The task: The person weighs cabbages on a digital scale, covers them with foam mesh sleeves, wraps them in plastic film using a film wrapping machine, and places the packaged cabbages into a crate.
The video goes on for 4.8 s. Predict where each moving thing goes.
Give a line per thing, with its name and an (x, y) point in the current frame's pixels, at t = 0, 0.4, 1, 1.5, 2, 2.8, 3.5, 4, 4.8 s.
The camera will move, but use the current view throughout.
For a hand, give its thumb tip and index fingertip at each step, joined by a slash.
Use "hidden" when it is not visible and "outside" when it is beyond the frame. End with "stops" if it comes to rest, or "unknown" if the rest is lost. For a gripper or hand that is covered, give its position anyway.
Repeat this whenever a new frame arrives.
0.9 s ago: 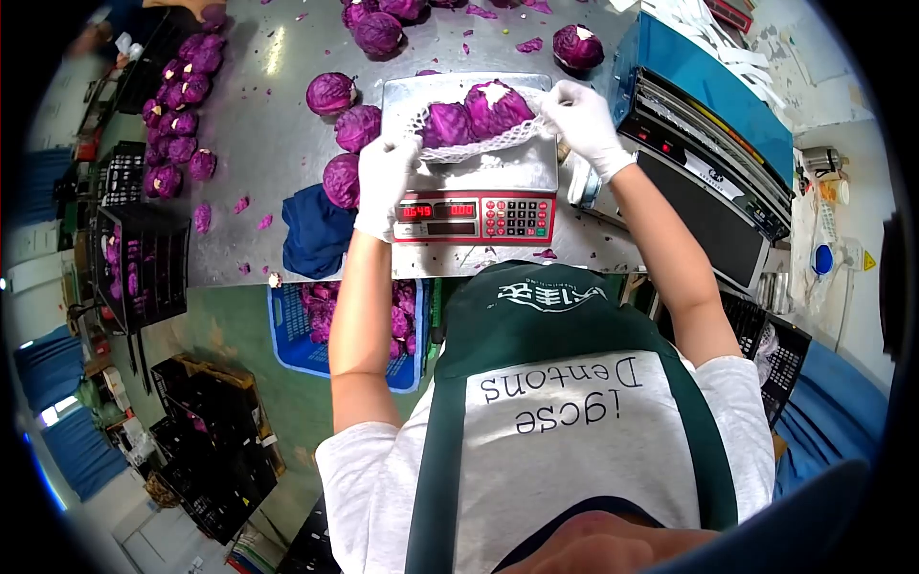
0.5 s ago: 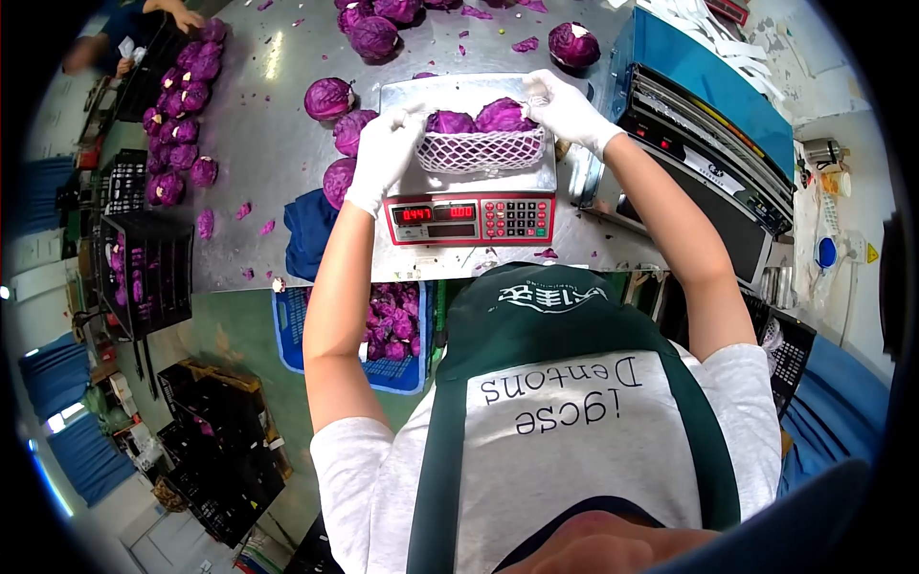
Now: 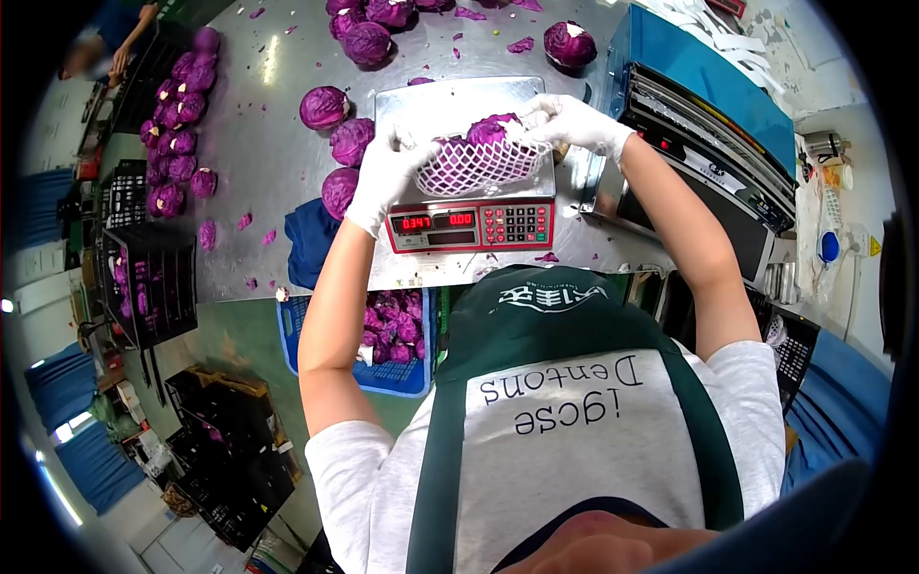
pair of purple cabbages: (480, 148) (476, 151) (473, 177) (460, 156) (465, 175) (738, 83) (736, 85) (736, 85) (729, 233)
white foam mesh sleeve: (480, 165) (477, 162) (473, 180) (468, 169) (467, 181) (734, 84) (731, 84) (731, 84) (725, 235)
clear plastic wrapping film: hidden hidden hidden hidden hidden (732, 143) (737, 144) (725, 106) (743, 196)
left hand: (427, 146)/(413, 148) (412, 160)/(411, 145) (420, 174)/(416, 171) (426, 180)/(428, 181) (424, 173)/(408, 158) (743, 55)/(734, 44) (690, 115)/(696, 117) (683, 42)/(697, 30) (732, 202)/(726, 225)
right hand: (528, 134)/(520, 122) (529, 98)/(525, 101) (510, 151)/(507, 150) (513, 174)/(510, 175) (499, 193)/(511, 142) (748, 103)/(765, 108) (774, 183)/(770, 179) (762, 97)/(758, 71) (759, 239)/(725, 246)

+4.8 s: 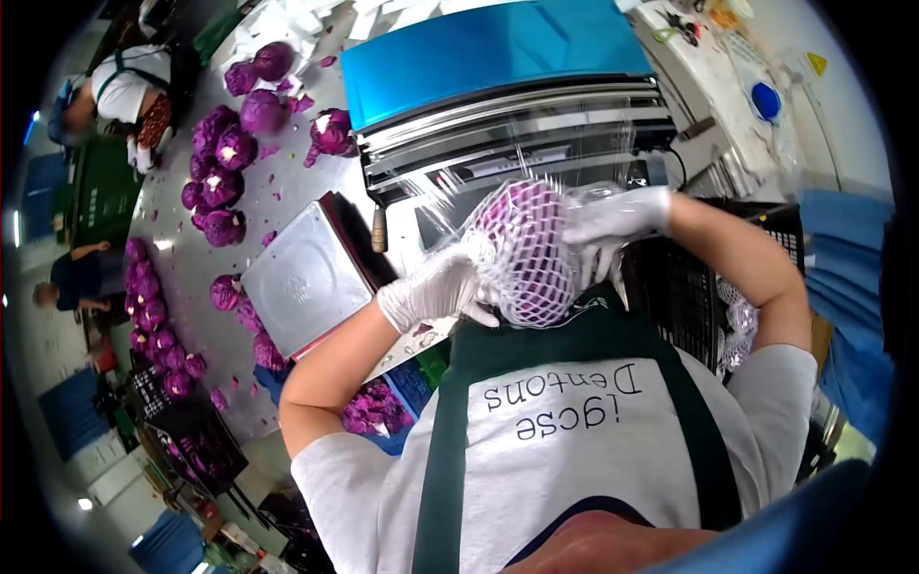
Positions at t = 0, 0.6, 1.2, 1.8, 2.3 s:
pair of purple cabbages: (527, 251) (506, 256) (527, 292) (537, 366) (528, 401)
white foam mesh sleeve: (526, 254) (506, 257) (527, 293) (536, 367) (526, 400)
clear plastic wrapping film: (524, 194) (551, 242) (551, 281) (535, 390) (527, 400)
left hand: (482, 235)/(517, 244) (422, 287)/(447, 287) (496, 285)/(509, 286) (527, 293)/(553, 312) (523, 390)/(536, 385)
right hand: (563, 240)/(549, 252) (631, 232)/(616, 232) (608, 279)/(602, 287) (568, 464)/(566, 453) (517, 352)/(516, 344)

